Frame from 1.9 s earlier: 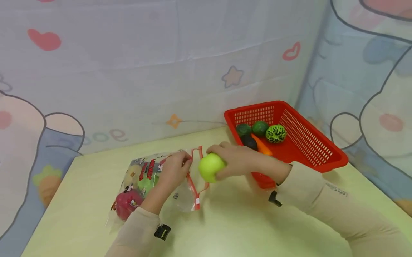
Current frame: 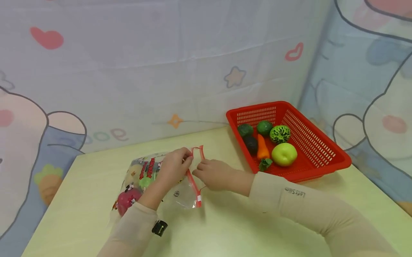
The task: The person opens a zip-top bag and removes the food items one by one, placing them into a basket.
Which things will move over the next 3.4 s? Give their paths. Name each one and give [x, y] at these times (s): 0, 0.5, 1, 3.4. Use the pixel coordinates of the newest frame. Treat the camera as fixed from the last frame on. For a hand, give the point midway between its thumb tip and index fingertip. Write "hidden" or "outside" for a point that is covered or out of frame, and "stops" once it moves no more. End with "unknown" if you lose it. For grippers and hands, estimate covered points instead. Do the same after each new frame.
red bell pepper with green stem: hidden [164, 165] hidden [304, 160]

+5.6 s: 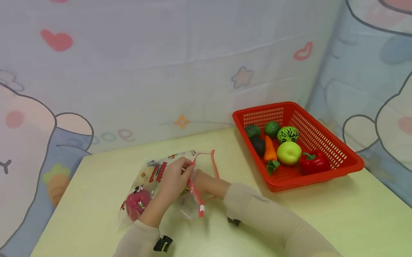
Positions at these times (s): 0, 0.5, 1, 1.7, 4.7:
bumpy light green vegetable: hidden [220, 176] [282, 161] [275, 171] [278, 171]
right hand: [183, 182] [216, 171] [271, 158] [264, 168] [192, 181]

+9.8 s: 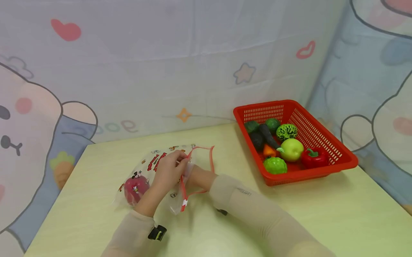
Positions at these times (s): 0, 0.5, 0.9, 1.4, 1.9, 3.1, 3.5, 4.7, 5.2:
yellow potato: hidden [202, 177] [252, 161] [297, 153] [296, 165] [300, 164] stops
right hand: [181, 179] [196, 177] [241, 159] [286, 149] [282, 162] [234, 164] [201, 177] unknown

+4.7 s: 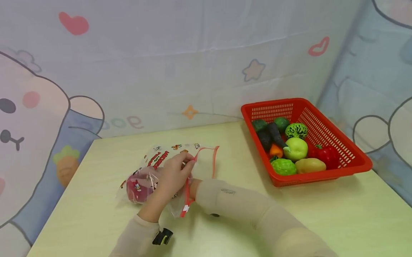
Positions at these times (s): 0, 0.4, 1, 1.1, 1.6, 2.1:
dark red apple: hidden hidden hidden [174, 184] [195, 179] [230, 143]
left hand: [194, 159] [191, 158] [184, 158] [184, 158] [186, 158] [186, 156]

